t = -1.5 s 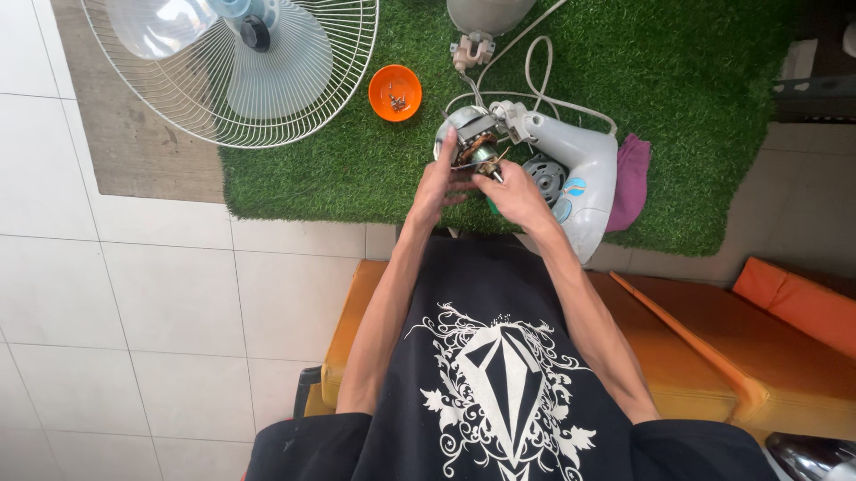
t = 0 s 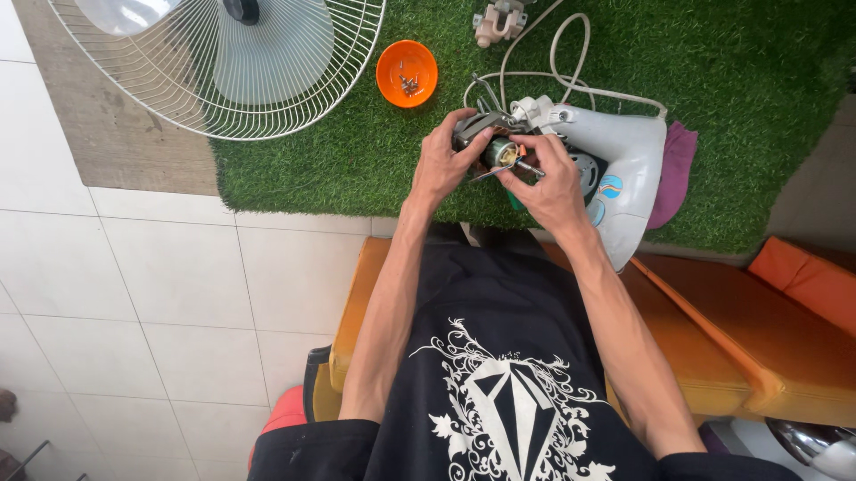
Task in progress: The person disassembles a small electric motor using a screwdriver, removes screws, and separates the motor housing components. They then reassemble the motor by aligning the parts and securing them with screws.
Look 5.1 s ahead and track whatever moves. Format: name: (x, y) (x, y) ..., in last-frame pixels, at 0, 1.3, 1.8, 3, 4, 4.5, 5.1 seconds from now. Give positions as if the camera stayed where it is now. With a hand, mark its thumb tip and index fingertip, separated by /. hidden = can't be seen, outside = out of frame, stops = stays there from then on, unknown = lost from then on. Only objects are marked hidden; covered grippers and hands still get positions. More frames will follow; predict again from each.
left hand: (489, 131)/(473, 110) (484, 150)/(474, 126) (484, 152)/(473, 125) (486, 152)/(475, 122) (478, 145)/(471, 117) stops
right hand: (497, 172)/(515, 140) (488, 183)/(518, 155) (491, 179)/(520, 161) (499, 173)/(526, 158) (505, 155)/(508, 176) (494, 160)/(515, 169) (546, 183)/(555, 179)

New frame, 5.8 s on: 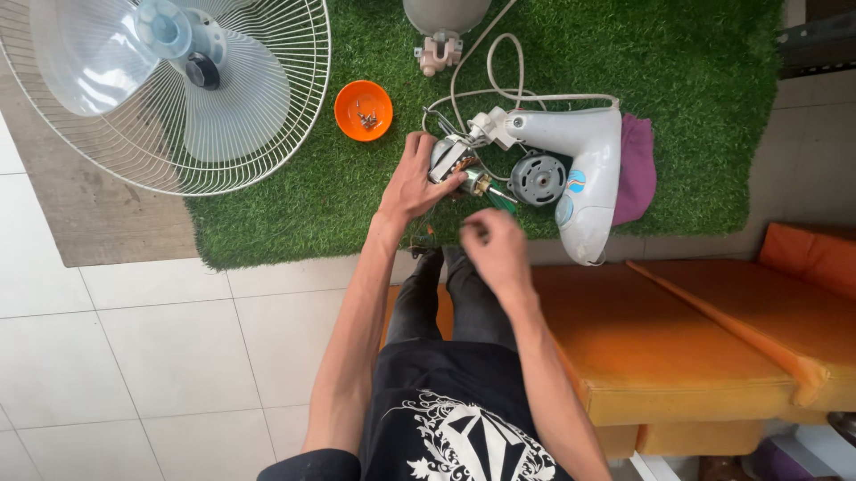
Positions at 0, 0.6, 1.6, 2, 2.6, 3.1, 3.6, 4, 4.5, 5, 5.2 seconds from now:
metal fan motor with shaft: (455, 163) (457, 172) (460, 160) (471, 131) (452, 151) (453, 160) (453, 162) (450, 165) (447, 173) stops
round gray motor housing cover: (538, 179) (528, 184) (521, 204) (509, 181) (485, 161) (464, 159) (464, 162) (465, 162) (463, 179) stops
left hand: (464, 175)/(437, 141) (461, 173)/(426, 171) (485, 184)/(439, 146) (475, 172)/(467, 134) (461, 199)/(458, 164) (466, 201)/(457, 178) (465, 204)/(439, 167) (431, 191)/(421, 160) (423, 177)/(426, 155) (435, 170)/(433, 153) (435, 169)/(434, 153)
right hand: (471, 228)/(475, 217) (511, 203)/(537, 154) (540, 188)/(504, 189) (529, 165)/(496, 160) (465, 193)/(491, 117) (446, 192)/(466, 121) (443, 194)/(472, 116) (449, 193)/(473, 123) (455, 215)/(465, 146) (457, 222)/(475, 149) (452, 221)/(473, 147)

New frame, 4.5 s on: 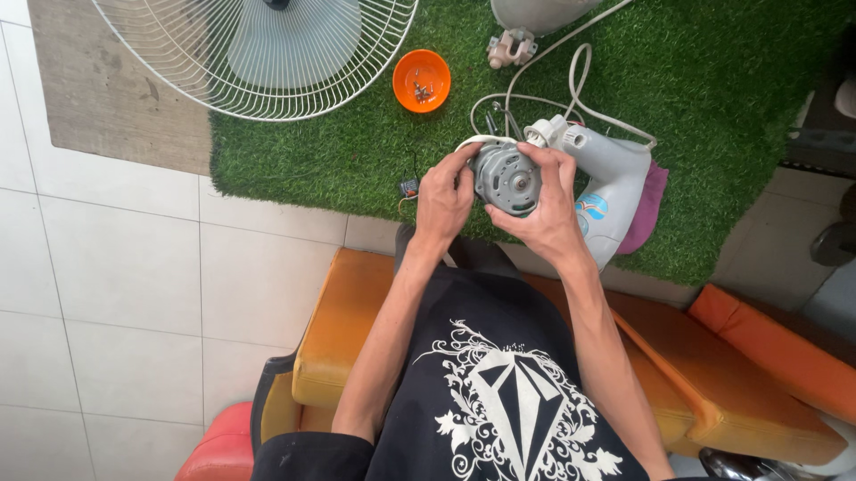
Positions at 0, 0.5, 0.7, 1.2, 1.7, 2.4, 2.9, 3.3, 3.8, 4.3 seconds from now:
round gray motor housing cover: (512, 179) (510, 185) (510, 182) (504, 184) (527, 191) (545, 195) (587, 213) (579, 214) (585, 209) (555, 188)
left hand: (467, 165)/(476, 144) (485, 162)/(485, 145) (487, 161)/(485, 145) (500, 177)/(483, 150) (491, 182)/(498, 153) (496, 192)/(517, 172) (493, 193)/(516, 174) (495, 188)/(518, 169) stops
right hand: (489, 212)/(525, 147) (488, 219)/(531, 153) (485, 217)/(529, 150) (484, 218)/(527, 154) (500, 219)/(555, 167) (519, 208)/(574, 184) (627, 215)/(574, 193) (621, 211)/(575, 188) (620, 208)/(571, 190) (583, 172)/(544, 172)

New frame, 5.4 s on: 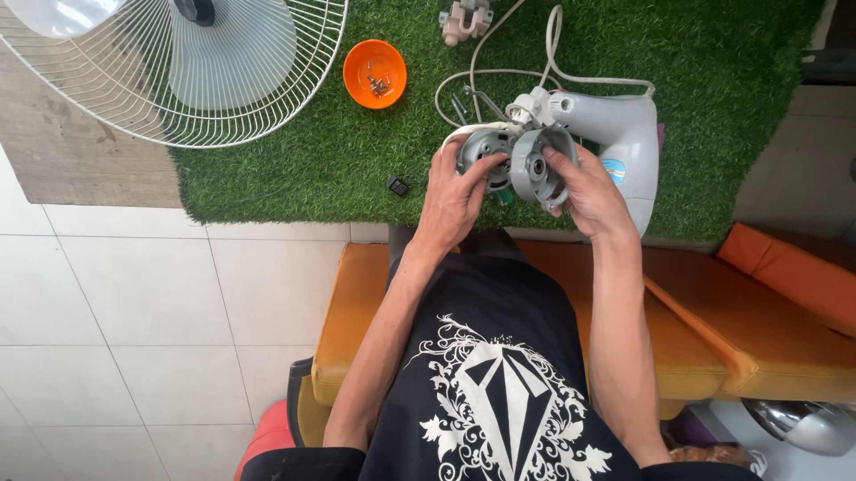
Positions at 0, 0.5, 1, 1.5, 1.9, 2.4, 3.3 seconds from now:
left hand: (485, 179)/(502, 156) (484, 180)/(502, 157) (484, 183)/(502, 159) (484, 184)/(503, 160) (482, 183)/(499, 159) (491, 186)/(473, 150) (474, 181)/(462, 150)
right hand: (549, 147)/(536, 150) (541, 144)/(536, 136) (518, 201)/(555, 102) (503, 189)/(557, 106) (501, 172)/(570, 113) (508, 199)/(564, 119) (510, 197)/(569, 130)

